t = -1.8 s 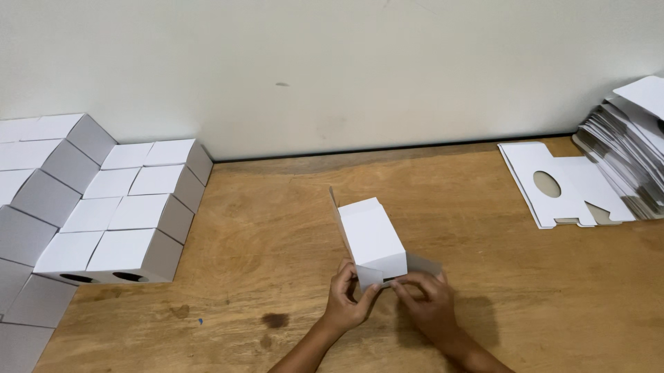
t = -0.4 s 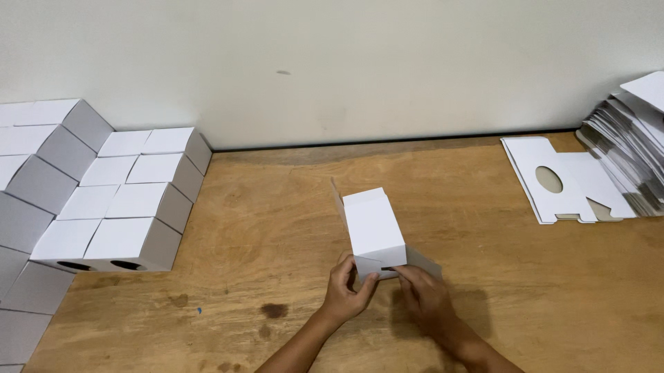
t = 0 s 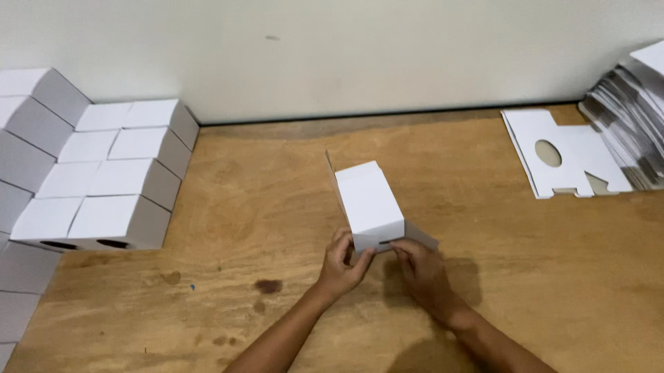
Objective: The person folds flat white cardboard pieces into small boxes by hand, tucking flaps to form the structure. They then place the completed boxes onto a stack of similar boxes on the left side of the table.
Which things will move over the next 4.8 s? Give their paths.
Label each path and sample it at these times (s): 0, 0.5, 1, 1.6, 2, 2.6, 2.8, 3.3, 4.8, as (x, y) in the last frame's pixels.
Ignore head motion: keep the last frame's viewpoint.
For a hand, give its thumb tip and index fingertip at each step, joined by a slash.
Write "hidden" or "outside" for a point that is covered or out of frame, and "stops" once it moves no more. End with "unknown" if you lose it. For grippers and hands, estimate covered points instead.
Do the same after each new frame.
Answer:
white cardboard box with oval window: (370, 206) (370, 205) (366, 206) (360, 203) (366, 211) (370, 214) (377, 217) (386, 225) (382, 229)
left hand: (372, 248)/(368, 238) (372, 246)/(363, 243) (367, 246)/(357, 245) (363, 243)/(354, 238) (374, 248)/(356, 241) (380, 253)/(368, 240) (382, 259)/(372, 243) (387, 272)/(381, 254) (387, 273)/(378, 256)
right hand: (398, 250)/(391, 244) (396, 250)/(385, 244) (406, 244)/(419, 250) (419, 254)/(449, 271) (394, 268)/(400, 246) (378, 279)/(399, 238) (376, 281)/(405, 235) (381, 283)/(413, 238) (380, 277)/(409, 250)

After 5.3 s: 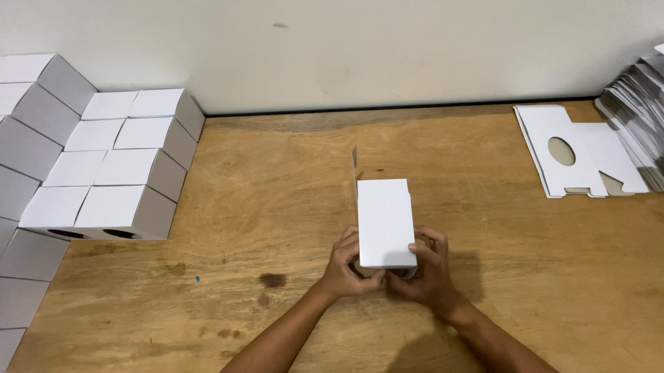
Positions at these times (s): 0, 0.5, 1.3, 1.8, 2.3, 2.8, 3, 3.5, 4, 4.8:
white cardboard box with oval window: (386, 225) (385, 224) (388, 224) (386, 222) (389, 221) (389, 223) (391, 226) (399, 226) (399, 220) (398, 235)
left hand: (389, 270)/(382, 251) (387, 269)/(382, 250) (387, 269)/(382, 251) (380, 264)/(377, 248) (385, 261)/(383, 239) (386, 253)/(378, 235) (385, 258)/(380, 243) (389, 254)/(379, 245) (394, 276)/(356, 208) (379, 258)/(368, 218)
right hand: (383, 272)/(412, 250) (384, 272)/(410, 247) (385, 268)/(416, 248) (388, 270)/(409, 246) (390, 265)/(414, 246) (405, 254)/(416, 252) (396, 272)/(414, 255) (421, 275)/(437, 206) (385, 275)/(446, 226) (416, 261)/(432, 230)

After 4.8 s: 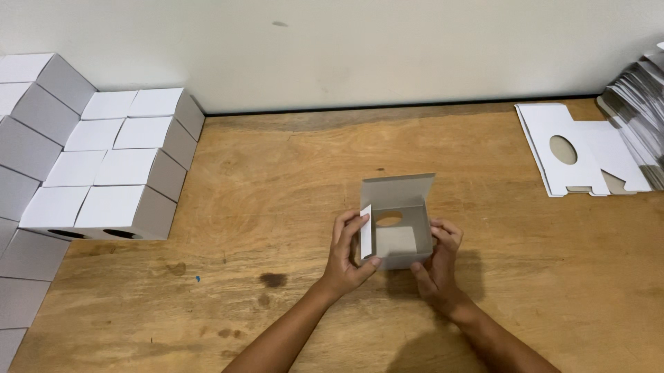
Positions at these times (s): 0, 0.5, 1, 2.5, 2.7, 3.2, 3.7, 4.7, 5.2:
white cardboard box with oval window: (397, 234) (394, 245) (394, 249) stops
left hand: (379, 257)/(368, 218) (355, 267)/(372, 221) (355, 259)/(372, 219) (370, 273)/(380, 236) (375, 278)/(374, 244) (374, 284)/(360, 264) (365, 281)/(381, 260) (369, 277)/(381, 249) (370, 279)/(371, 238)
right hand: (416, 261)/(432, 229) (436, 262)/(421, 218) (425, 266)/(415, 219) (431, 270)/(408, 231) (430, 273)/(405, 231) (422, 283)/(427, 263) (418, 279)/(402, 259) (425, 276)/(401, 250) (427, 279)/(414, 245)

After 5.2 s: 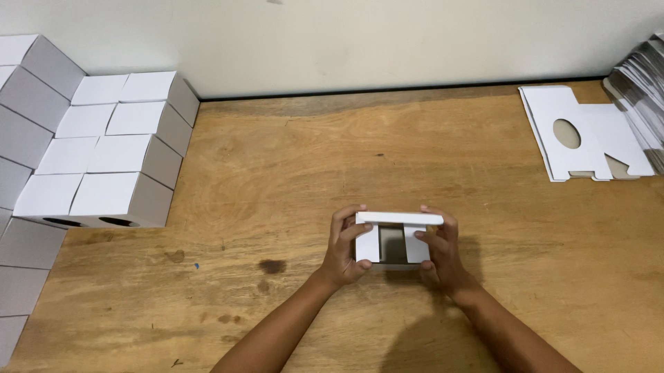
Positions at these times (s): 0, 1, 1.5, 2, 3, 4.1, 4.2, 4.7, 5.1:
left hand: (369, 268)/(370, 226) (370, 262)/(362, 226) (366, 260)/(379, 234) (365, 261)/(378, 235) (363, 260)/(372, 237) (368, 257)/(372, 237) (368, 256)/(372, 237) (384, 267)/(381, 253) (381, 262)/(380, 247)
right hand: (428, 267)/(414, 233) (429, 265)/(416, 226) (428, 254)/(411, 230) (428, 256)/(410, 233) (425, 257)/(407, 237) (419, 254)/(409, 237) (419, 253)/(409, 236) (415, 250)/(410, 235) (397, 259)/(390, 245)

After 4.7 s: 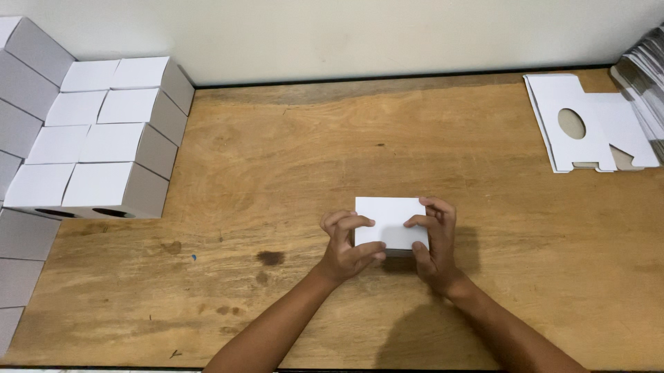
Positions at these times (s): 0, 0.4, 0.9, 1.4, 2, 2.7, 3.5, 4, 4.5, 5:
white cardboard box with oval window: (391, 225) (389, 221) (391, 213) (400, 192) (395, 192) (391, 205) (407, 195) (397, 200) (396, 200) (398, 206)
left hand: (385, 260)/(381, 246) (381, 255)/(380, 240) (376, 229)/(378, 230) (371, 231)/(360, 196) (389, 230)/(353, 173) (374, 224)/(355, 179) (379, 228)/(388, 221) (380, 227)/(378, 225) (386, 230)/(383, 222) (379, 246)/(354, 198)
right hand: (416, 243)/(411, 228) (398, 252)/(391, 238) (394, 250)/(422, 209) (412, 238)/(450, 214) (410, 225)/(442, 204) (395, 238)/(431, 189) (396, 230)/(447, 205) (388, 236)/(441, 201) (388, 234)/(444, 204) (400, 236)/(458, 191)

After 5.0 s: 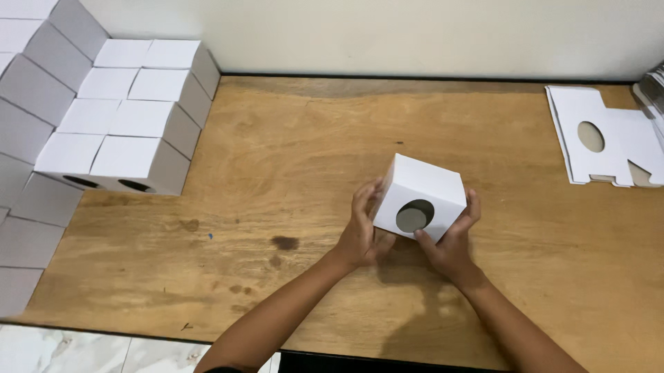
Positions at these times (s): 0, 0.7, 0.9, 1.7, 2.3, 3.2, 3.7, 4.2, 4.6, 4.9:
white cardboard box with oval window: (419, 199) (357, 202) (299, 198) (114, 198) (108, 193) (102, 192) (94, 197) stops
left hand: (397, 237)/(376, 188) (300, 242)/(296, 203) (224, 240)/(230, 211) (9, 241)/(36, 229) (35, 232)/(37, 228) (71, 215)/(36, 228) (84, 223)/(38, 232) (300, 190)/(292, 162) (455, 194)/(454, 171) (515, 209)/(526, 182)
right hand: (416, 231)/(476, 190) (346, 256)/(363, 206) (283, 261)/(296, 199) (82, 262)/(105, 198) (81, 243)/(97, 187) (104, 237)/(103, 201) (143, 238)/(142, 210) (286, 182)/(281, 163) (432, 187)/(436, 171) (508, 189)/(508, 186)

